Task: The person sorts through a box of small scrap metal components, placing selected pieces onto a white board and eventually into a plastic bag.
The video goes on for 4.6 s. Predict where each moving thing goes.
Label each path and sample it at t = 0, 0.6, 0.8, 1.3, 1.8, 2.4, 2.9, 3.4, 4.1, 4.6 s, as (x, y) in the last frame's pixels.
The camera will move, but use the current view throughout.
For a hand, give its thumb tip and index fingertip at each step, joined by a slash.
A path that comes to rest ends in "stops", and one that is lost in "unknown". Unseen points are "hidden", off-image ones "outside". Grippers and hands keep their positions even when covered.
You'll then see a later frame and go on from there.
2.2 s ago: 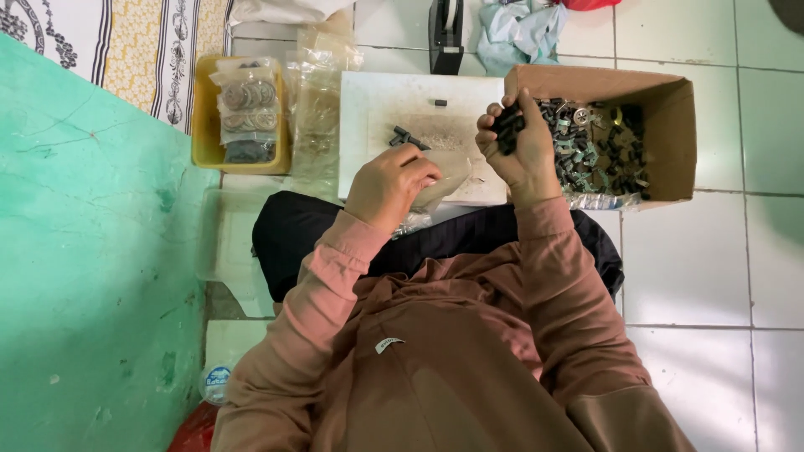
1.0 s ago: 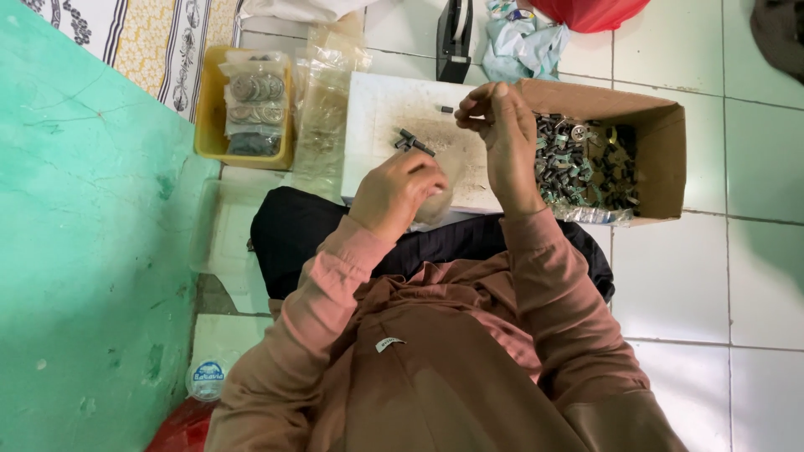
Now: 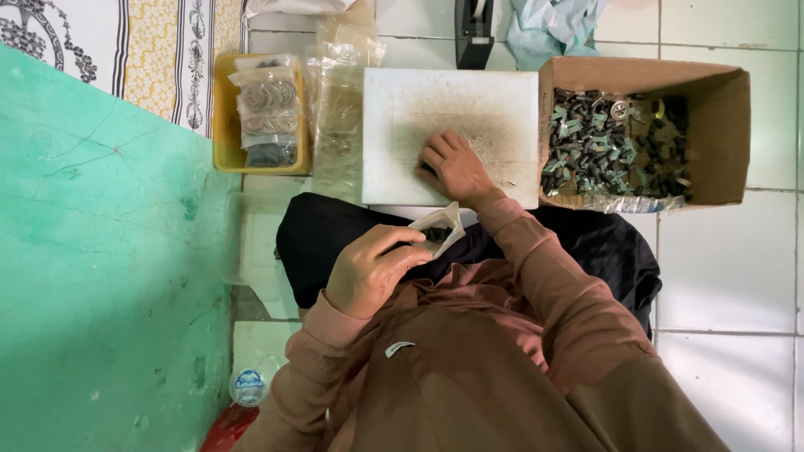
clear plastic bag: (438, 231) (452, 196) (465, 166) (459, 155) (463, 161) (455, 144) (453, 157) (459, 172) (434, 183) (470, 187)
bunch of black cylindrical pieces: (458, 139) (491, 133) (513, 138) (548, 98) (512, 84) hidden hidden hidden hidden hidden
small black cylinder: hidden (477, 180) (477, 180) (477, 180) (477, 180) (477, 180) (494, 161) (513, 140) hidden hidden
small black cylinder: hidden hidden (485, 190) (485, 190) (485, 190) (485, 190) (506, 174) (533, 153) hidden hidden
left hand: (423, 248)/(429, 255) (448, 192)/(452, 197) (452, 156)/(455, 165) (447, 129)/(464, 144) (470, 138)/(487, 130) (464, 137)/(459, 130) (416, 122)/(454, 134) (438, 146)/(447, 159) (420, 156)/(436, 149) (404, 218)/(397, 201)
right hand: (415, 173)/(424, 161) (497, 104)/(483, 122) (523, 111)/(507, 119) (578, 53)/(546, 73) outside/(504, 47) (558, 23)/(522, 33) (490, 186)/(477, 180) (500, 148)/(501, 130) (457, 171)/(461, 166) (495, 182)/(508, 175)

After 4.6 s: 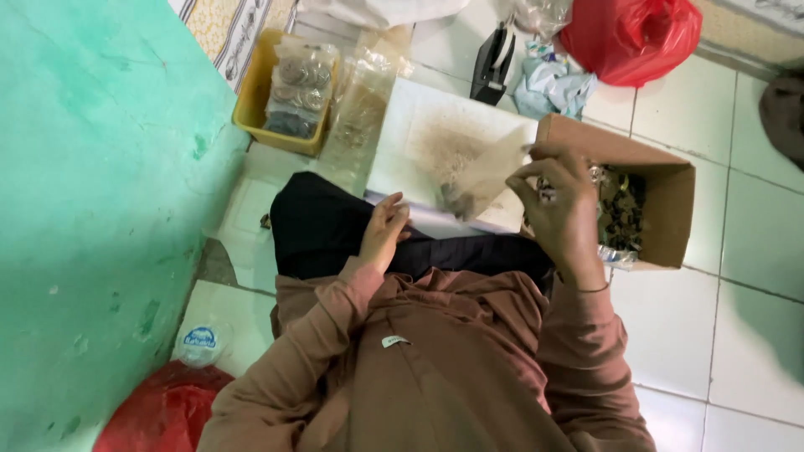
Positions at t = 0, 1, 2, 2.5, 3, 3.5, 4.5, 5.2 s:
clear plastic bag: (484, 178) (522, 229) (501, 183) (473, 163) (475, 156) (475, 157) (477, 155) (470, 168)
left hand: (405, 210)/(400, 196) (472, 246)/(463, 215) (468, 232)/(455, 209) (454, 208)/(444, 174) (455, 246)/(461, 201) (452, 233)/(456, 187) (474, 202)/(483, 175) (455, 136)/(456, 131)
right hand: (506, 178)/(518, 173) (602, 227)/(599, 229) (525, 213)/(535, 192) (493, 177)/(502, 162) (498, 180)/(511, 161) (455, 220)/(478, 183) (479, 154)/(490, 125) (483, 150)/(487, 145)

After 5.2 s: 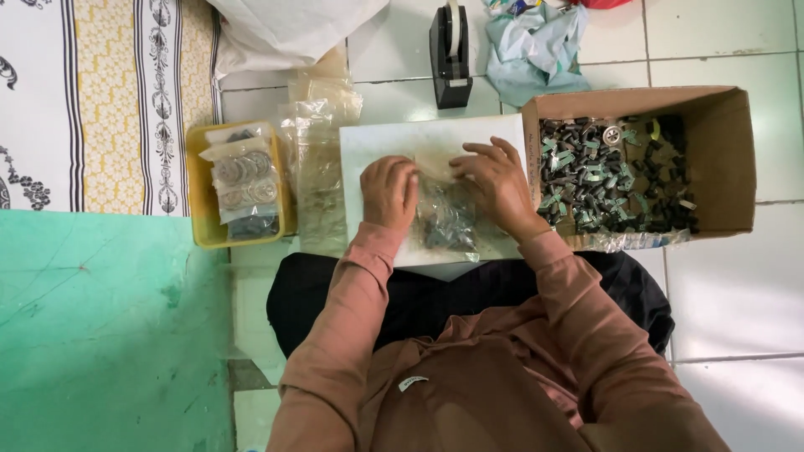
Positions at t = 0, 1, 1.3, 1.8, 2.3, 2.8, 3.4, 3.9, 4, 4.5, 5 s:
clear plastic bag: (446, 207) (452, 228) (447, 209) (447, 209) (447, 215) (444, 217) (446, 229) (443, 225) stops
strip of clear tape: hidden hidden hidden hidden hidden hidden hidden hidden hidden (459, 60) (461, 96)
left hand: (417, 177)/(416, 169) (442, 206)/(436, 199) (426, 178)/(423, 171) (430, 188)/(423, 164) (420, 190)/(423, 185) (429, 194)/(419, 184) (444, 232)/(438, 221) (440, 226)/(439, 211) (441, 224)/(439, 211) (438, 219)/(437, 208) (437, 219)/(435, 206)
right hand: (454, 180)/(456, 176) (470, 214)/(473, 198) (469, 172)/(461, 166) (458, 186)/(460, 162) (469, 185)/(461, 182) (453, 198)/(463, 184) (459, 216)/(451, 221) (478, 97)/(479, 90) (471, 83)/(475, 77) (460, 62)/(464, 62) (469, 104)/(479, 92)

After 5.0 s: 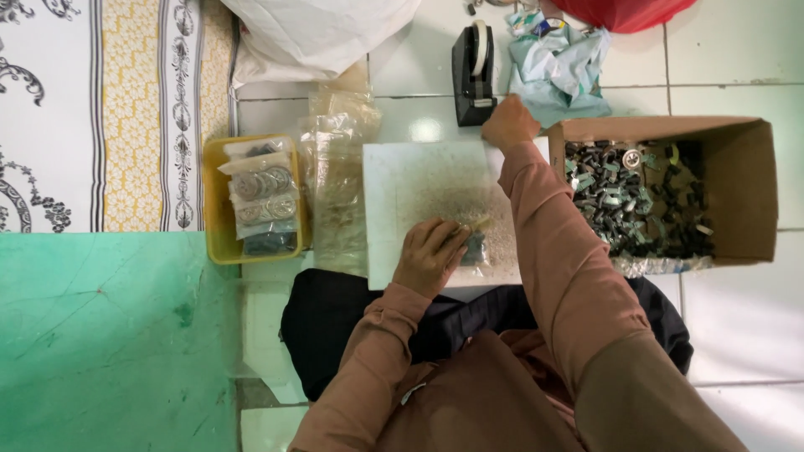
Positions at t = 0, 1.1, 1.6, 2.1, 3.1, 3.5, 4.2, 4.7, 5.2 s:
clear plastic bag: (472, 247) (474, 258) (470, 255) (478, 253) (468, 255) (469, 252) (435, 283) (414, 292) (271, 244)
strip of clear tape: (487, 116) (481, 229) (480, 225) (469, 223) hidden hidden hidden hidden hidden
left hand: (468, 245)/(466, 232) (461, 255)/(464, 246) (462, 255)/(461, 241) (462, 253)/(466, 240) (460, 253)/(463, 240) (467, 268)/(468, 238) (460, 266)/(430, 239) (411, 296)/(379, 270) (265, 251)/(216, 239)
right hand: (495, 124)/(505, 112) (484, 232)/(480, 220) (476, 234)/(483, 217) (463, 221)/(474, 215) (474, 281)/(473, 254) (472, 265)/(474, 233) (442, 298)/(442, 283) (426, 306)/(428, 279) (282, 253)/(290, 217)

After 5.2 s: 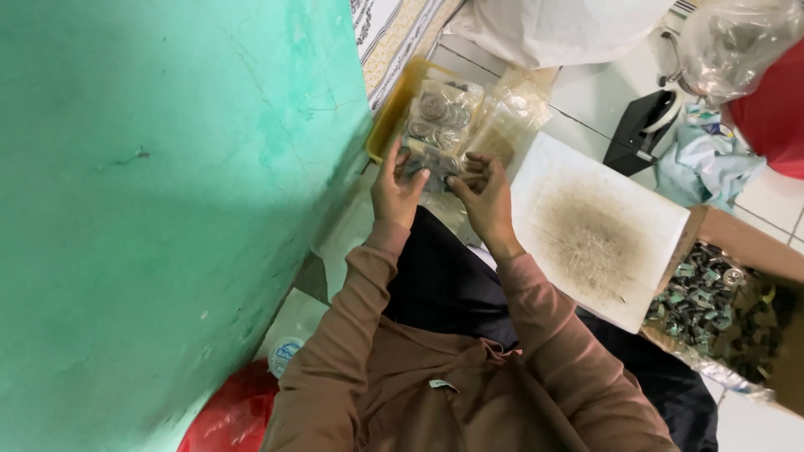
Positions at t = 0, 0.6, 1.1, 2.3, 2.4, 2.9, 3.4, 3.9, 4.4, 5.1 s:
clear plastic bag: (435, 167) (425, 149) (437, 135) (442, 166) stops
left hand: (427, 169)/(397, 137) (437, 156)/(417, 122) (446, 141)/(419, 113) (700, 304)/(718, 274) (699, 311)/(734, 292) (687, 296)/(732, 278) (745, 298)/(760, 286) (717, 277)/(724, 270) (718, 278)/(719, 270) (727, 279)/(724, 276)
right hand: (450, 177)/(471, 153) (439, 156)/(435, 144) (453, 135)/(458, 118) (687, 335)/(703, 323) (695, 337)/(718, 323) (666, 287)/(669, 277) (760, 324)/(763, 318) (718, 325)/(736, 319) (704, 321)/(719, 317) (778, 318)/(776, 312)

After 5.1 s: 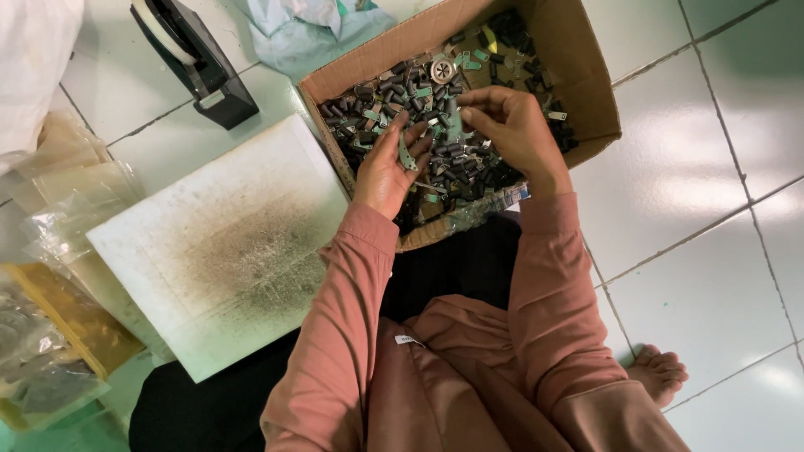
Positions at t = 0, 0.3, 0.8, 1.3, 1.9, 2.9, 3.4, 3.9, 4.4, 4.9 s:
bunch of small flat metal plates: (406, 153) (406, 151) (405, 149) (402, 145) (390, 129) (350, 142) (350, 142) (350, 144) (345, 142) (325, 150)
left hand: (395, 128)/(406, 112) (398, 133)/(409, 115) (400, 138)/(406, 114) (391, 128)/(407, 115) (375, 126)/(386, 107) (337, 140)/(344, 119) (340, 135)/(344, 115) (340, 137)/(346, 116) (334, 137)/(337, 117) (313, 145)/(311, 129)
right hand: (468, 112)/(465, 102) (514, 155)/(536, 123) (516, 138)/(527, 133) (442, 134)/(435, 116) (508, 113)/(492, 101) (409, 226)/(394, 198) (391, 134)/(375, 93) (452, 138)/(430, 127) (458, 161)/(456, 141) (352, 164)/(344, 134)

